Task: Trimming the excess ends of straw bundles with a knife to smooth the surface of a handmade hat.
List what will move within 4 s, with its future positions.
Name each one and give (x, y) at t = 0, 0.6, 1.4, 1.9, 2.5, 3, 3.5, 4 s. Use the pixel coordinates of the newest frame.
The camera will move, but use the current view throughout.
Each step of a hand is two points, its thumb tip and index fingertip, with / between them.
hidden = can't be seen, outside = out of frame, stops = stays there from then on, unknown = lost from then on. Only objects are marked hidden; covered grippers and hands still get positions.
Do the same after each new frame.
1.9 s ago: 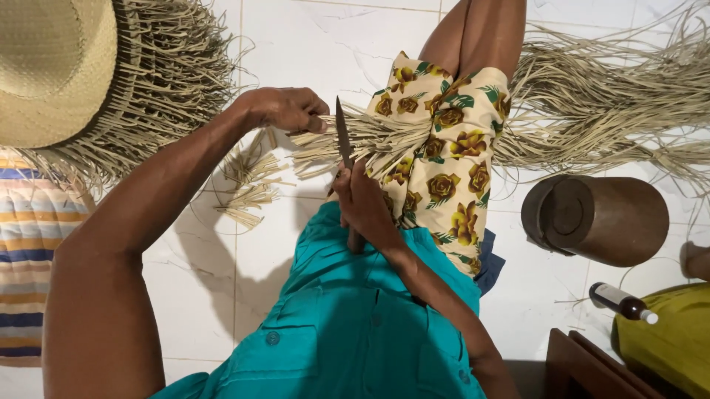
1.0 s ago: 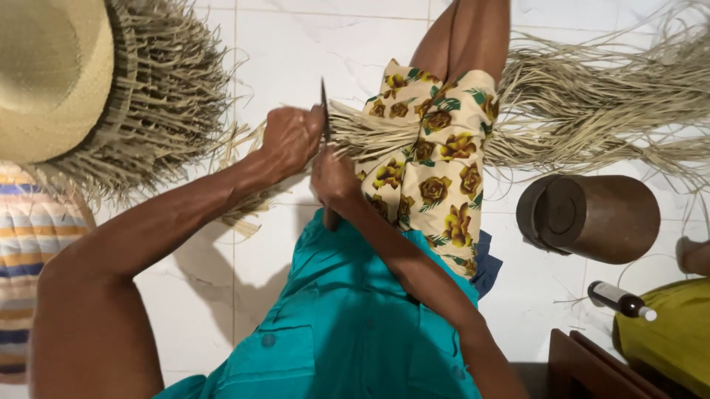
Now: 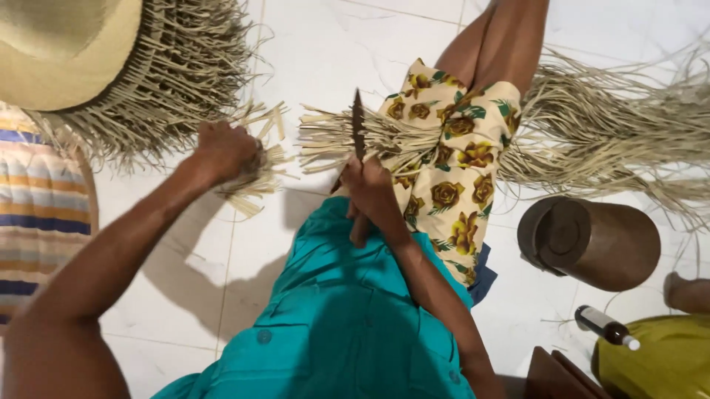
knife with wooden handle: (359, 157) (354, 164) (348, 155) (345, 149) (352, 151) (354, 164) (353, 167) (345, 159)
left hand: (257, 154)/(248, 156) (330, 118)/(330, 122) (332, 115)/(327, 119) (329, 118)/(324, 120) (260, 140)/(256, 134) (322, 135)/(328, 134) (329, 136)/(319, 150) (342, 132)/(327, 135)
right hand: (347, 163)/(350, 188) (342, 175)/(349, 183) (339, 179)/(341, 177) (332, 164)/(334, 155) (343, 160)/(342, 177) (346, 178)/(350, 185) (347, 177)/(349, 174) (334, 177)/(339, 168)

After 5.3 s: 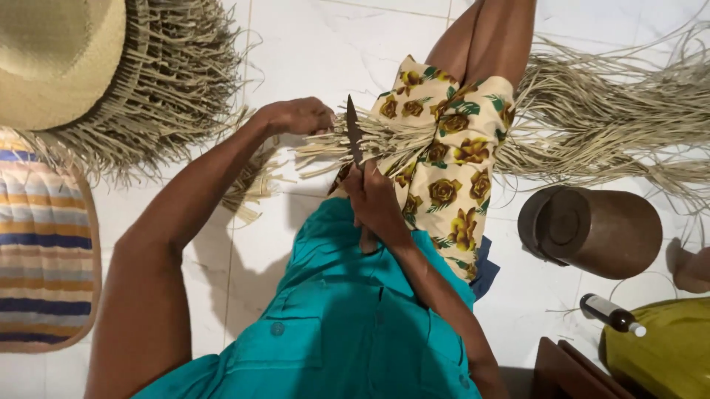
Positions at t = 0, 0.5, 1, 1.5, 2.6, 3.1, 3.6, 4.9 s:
knife with wooden handle: (357, 162) (355, 160) (351, 164) (342, 135) (359, 156) (353, 160) (354, 160) (343, 145)
left hand: (329, 122)/(321, 133) (324, 147)/(316, 148) (326, 137)/(321, 149) (334, 131)/(324, 142) (311, 134)/(311, 127) (323, 131)/(326, 134) (324, 147)/(324, 148) (321, 148)/(322, 147)
right hand: (352, 168)/(353, 185) (352, 173)/(354, 164) (344, 183)/(358, 156) (331, 166)/(333, 153) (347, 163)/(352, 178) (350, 172)/(355, 154) (349, 172)/(363, 149) (331, 160)/(335, 162)

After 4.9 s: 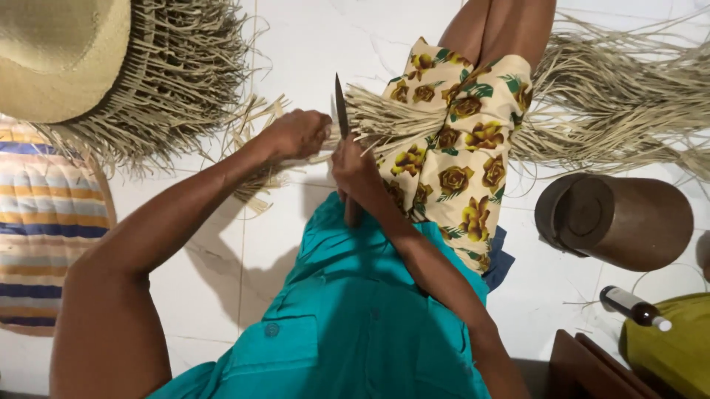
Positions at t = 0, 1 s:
left hand: (323, 143)/(325, 141) (326, 127)/(321, 125)
right hand: (333, 155)/(338, 157) (344, 164)/(344, 157)

